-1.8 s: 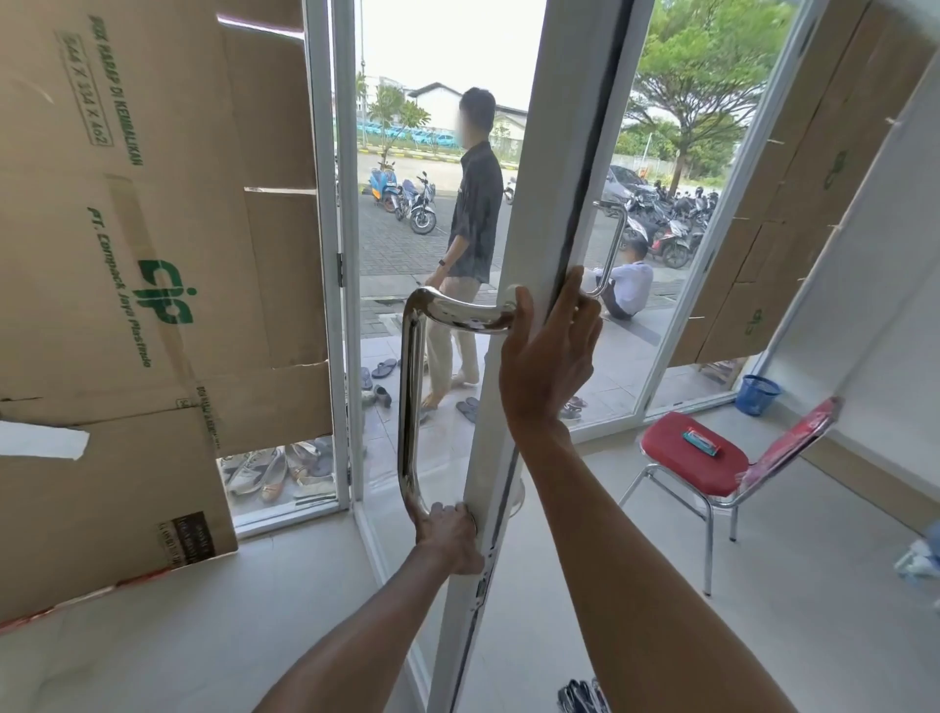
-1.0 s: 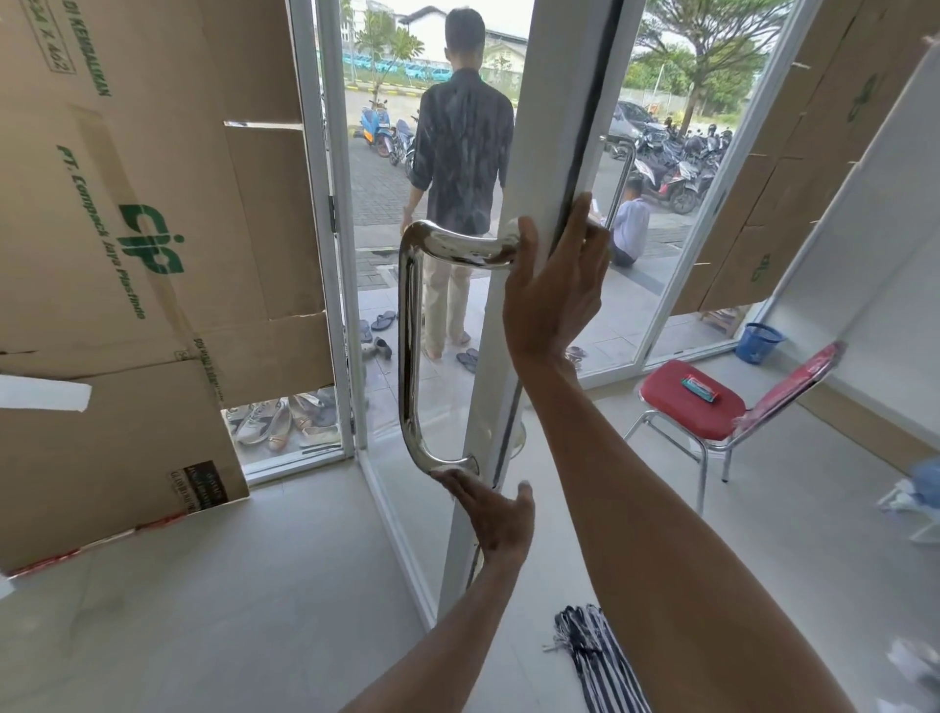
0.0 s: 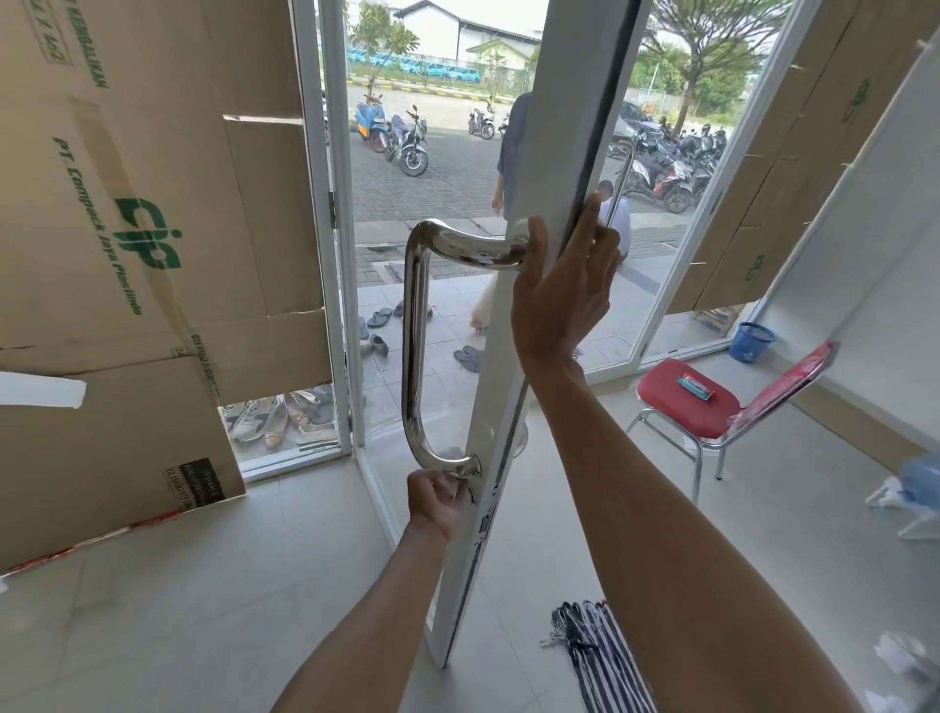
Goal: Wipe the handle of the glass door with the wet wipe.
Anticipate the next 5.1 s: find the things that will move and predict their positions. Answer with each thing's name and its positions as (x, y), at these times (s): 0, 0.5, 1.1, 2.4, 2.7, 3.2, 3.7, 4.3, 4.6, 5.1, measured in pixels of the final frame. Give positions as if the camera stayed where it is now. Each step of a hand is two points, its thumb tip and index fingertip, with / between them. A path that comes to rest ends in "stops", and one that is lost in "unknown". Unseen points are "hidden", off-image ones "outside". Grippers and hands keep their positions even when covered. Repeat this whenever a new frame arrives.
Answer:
white wet wipe: (455, 484) (428, 470) (402, 418) (402, 305) (403, 306) (407, 263) (418, 231) (443, 230) (489, 248) (507, 244)
left hand: (449, 490)/(459, 464) (424, 475)/(443, 460) (413, 426)/(426, 424) (408, 316)/(429, 314) (403, 327)/(429, 322) (401, 302)/(432, 285) (403, 261)/(431, 220) (420, 250)/(449, 207) (462, 272)/(499, 233) (496, 246)/(521, 246)

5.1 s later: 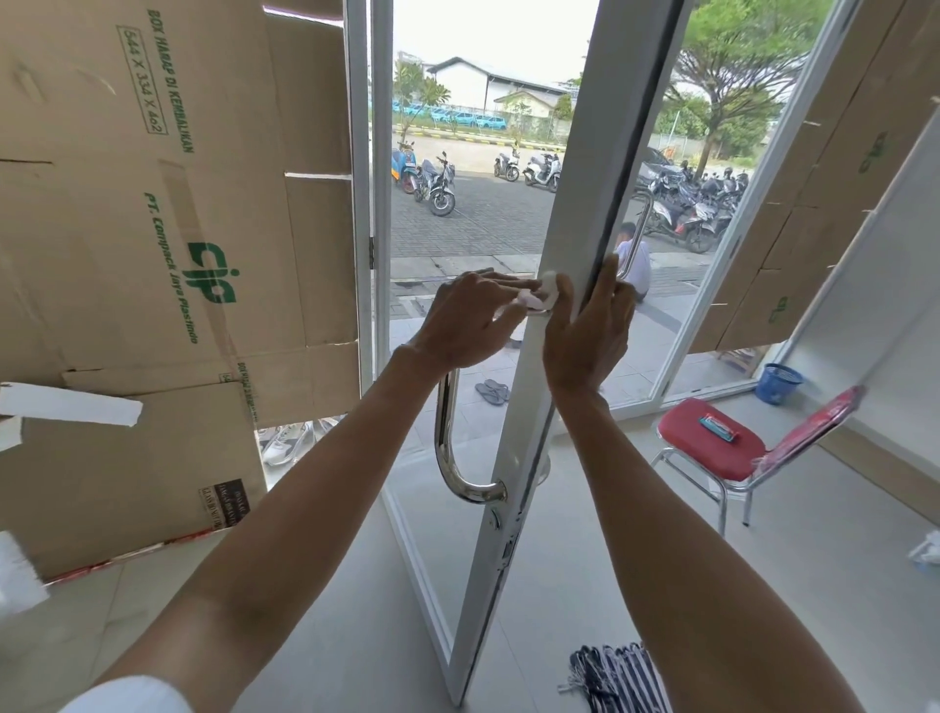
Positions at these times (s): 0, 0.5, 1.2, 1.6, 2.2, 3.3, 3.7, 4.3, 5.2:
white wet wipe: (535, 297) (518, 300) (522, 300) (538, 290) (511, 321) (463, 308) (456, 287) (476, 273) (435, 395)
left hand: (526, 299)/(546, 298) (517, 316)/(526, 289) (522, 309)/(525, 281) (551, 284)/(511, 305) (506, 324)/(506, 322) (450, 322)/(471, 300) (474, 300)/(464, 279) (466, 250)/(488, 282) (424, 361)/(454, 386)

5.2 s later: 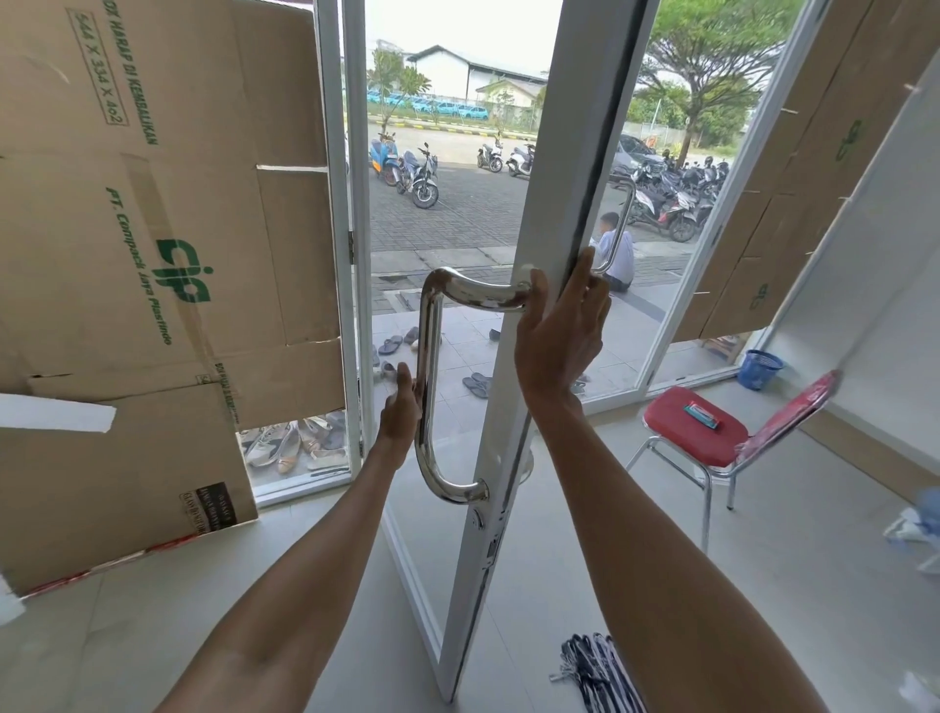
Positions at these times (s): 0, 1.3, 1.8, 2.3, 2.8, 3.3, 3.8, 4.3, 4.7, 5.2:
white wet wipe: (416, 394) (432, 465) (460, 487) hidden hidden hidden hidden (405, 268) (396, 281) (401, 297)
white-framed glass door with chrome handles: (479, 378) (473, 381) (467, 384) (462, 382) (461, 384) (458, 384) stops
left hand: (404, 360)/(436, 385) (427, 508)/(434, 455) (459, 530)/(471, 476) (460, 543)/(466, 484) (413, 493)/(424, 452) (412, 421)/(430, 376) (425, 366)/(416, 310) (388, 289)/(414, 262) (390, 279)/(404, 310) (434, 362)/(398, 302)
right hand: (542, 267)/(588, 251) (535, 269)/(581, 250) (527, 272)/(573, 253) (520, 271)/(567, 253) (518, 272)/(567, 252) (517, 271)/(564, 252) stops

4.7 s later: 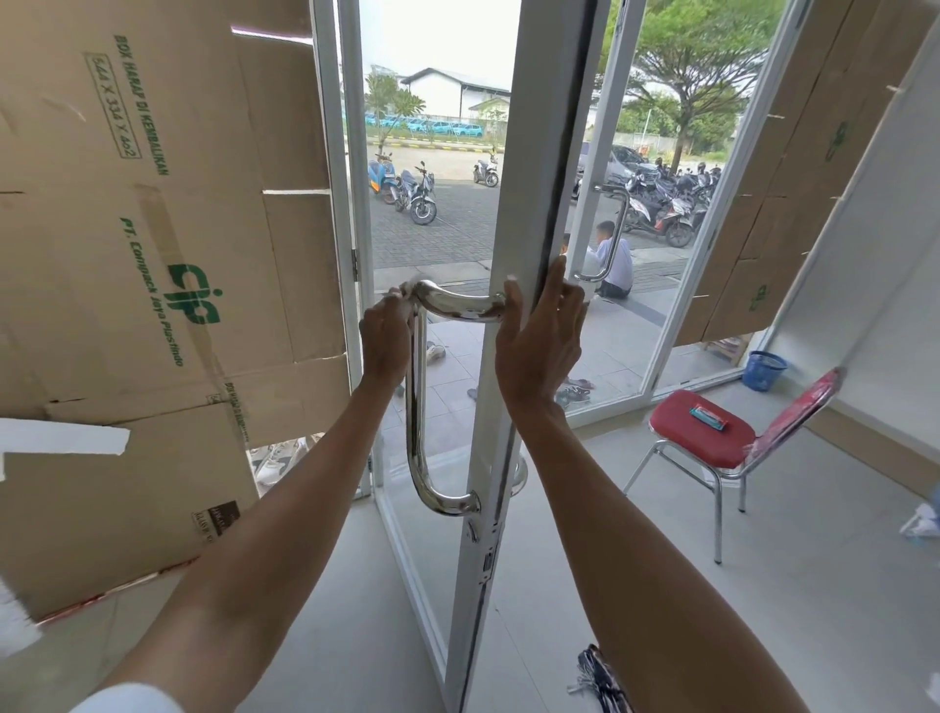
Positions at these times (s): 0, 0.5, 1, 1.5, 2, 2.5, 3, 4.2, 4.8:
white wet wipe: (402, 293) (408, 308) (398, 314) (389, 319) (452, 288) hidden hidden (402, 330) (410, 442)
left hand: (396, 292)/(411, 320) (441, 369)/(404, 313) (436, 359)/(417, 291) (423, 379)/(382, 323) (445, 333)/(457, 284) (472, 351)/(482, 299) (475, 314)/(488, 298) (399, 325)/(403, 323) (413, 438)/(415, 437)

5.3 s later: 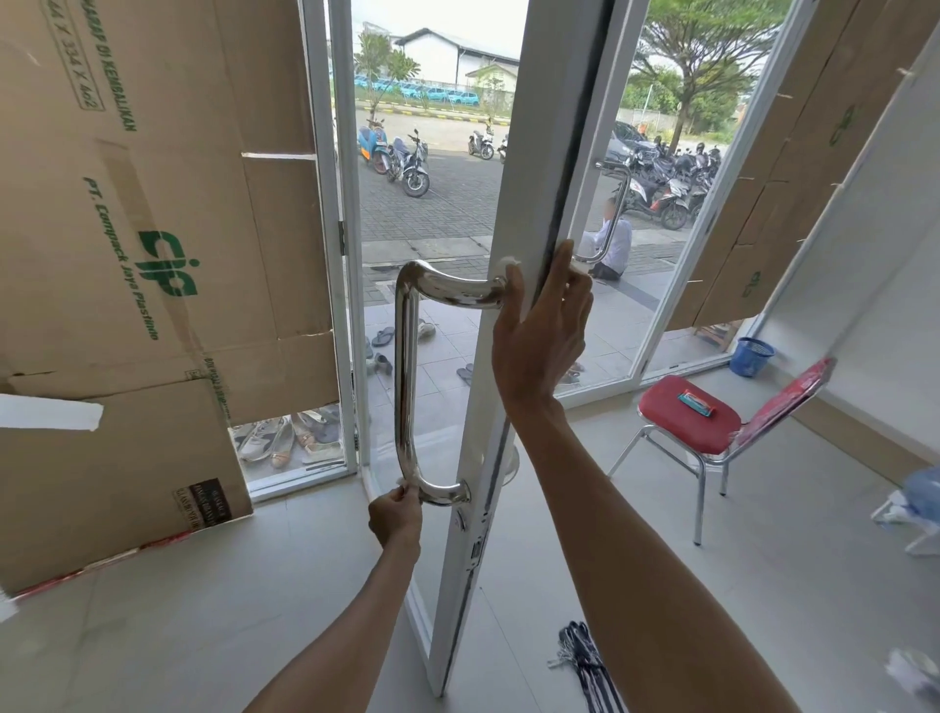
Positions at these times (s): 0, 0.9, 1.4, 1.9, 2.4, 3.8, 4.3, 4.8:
white wet wipe: (404, 487) hidden hidden (435, 497) (441, 516) (351, 442) (323, 346) (287, 240)
white-framed glass door with chrome handles: (457, 376) (451, 381) (442, 381) (435, 383) (432, 383) (416, 387) (391, 394) (386, 400)
left hand: (413, 479)/(420, 494) (447, 573)/(449, 499) (442, 519)/(440, 492) (424, 539)/(436, 509) (423, 520)/(441, 511) (355, 447)/(352, 448) (326, 346)/(326, 344) (275, 248)/(299, 243)
right hand: (516, 266)/(565, 245) (505, 266)/(554, 245) (495, 268)/(547, 245) (487, 269)/(538, 246) (483, 270)/(537, 245) (459, 271)/(513, 245) (430, 283)/(492, 253) (413, 305)/(469, 272)

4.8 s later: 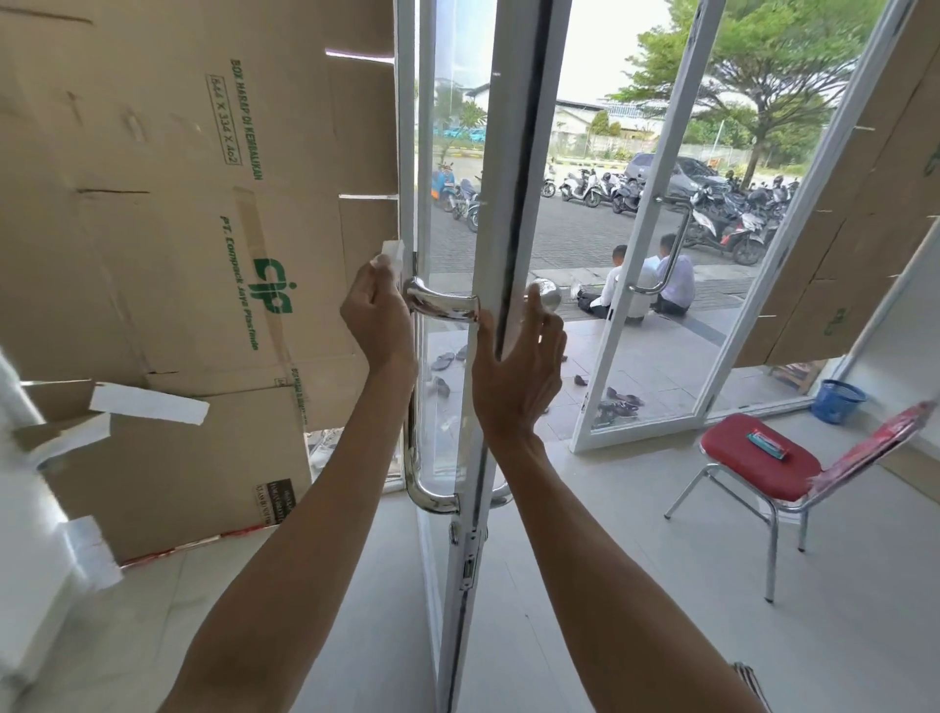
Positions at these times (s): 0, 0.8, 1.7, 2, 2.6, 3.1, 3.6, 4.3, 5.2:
white wet wipe: (392, 259) (572, 276) (531, 288) (538, 293) (509, 326) (537, 312) (498, 290) (439, 295) (499, 310)
white-framed glass door with chrome handles: (460, 387) (549, 397) (543, 384) (537, 386) (531, 385) (515, 386) (496, 387) (472, 387) (487, 383)
left hand: (383, 264)/(400, 262) (573, 285)/(563, 269) (525, 280)/(508, 254) (515, 282)/(493, 255) (515, 275)/(478, 253) (496, 274)/(453, 251) (474, 275)/(434, 252) (437, 273)/(396, 252) (458, 275)/(421, 253)
right hand: (486, 310)/(533, 285) (564, 317)/(587, 263) (529, 322)/(522, 302) (537, 328)/(535, 298) (516, 360)/(505, 329) (550, 296)/(553, 289) (491, 312)/(480, 291) (441, 318)/(433, 290) (480, 312)/(494, 319)

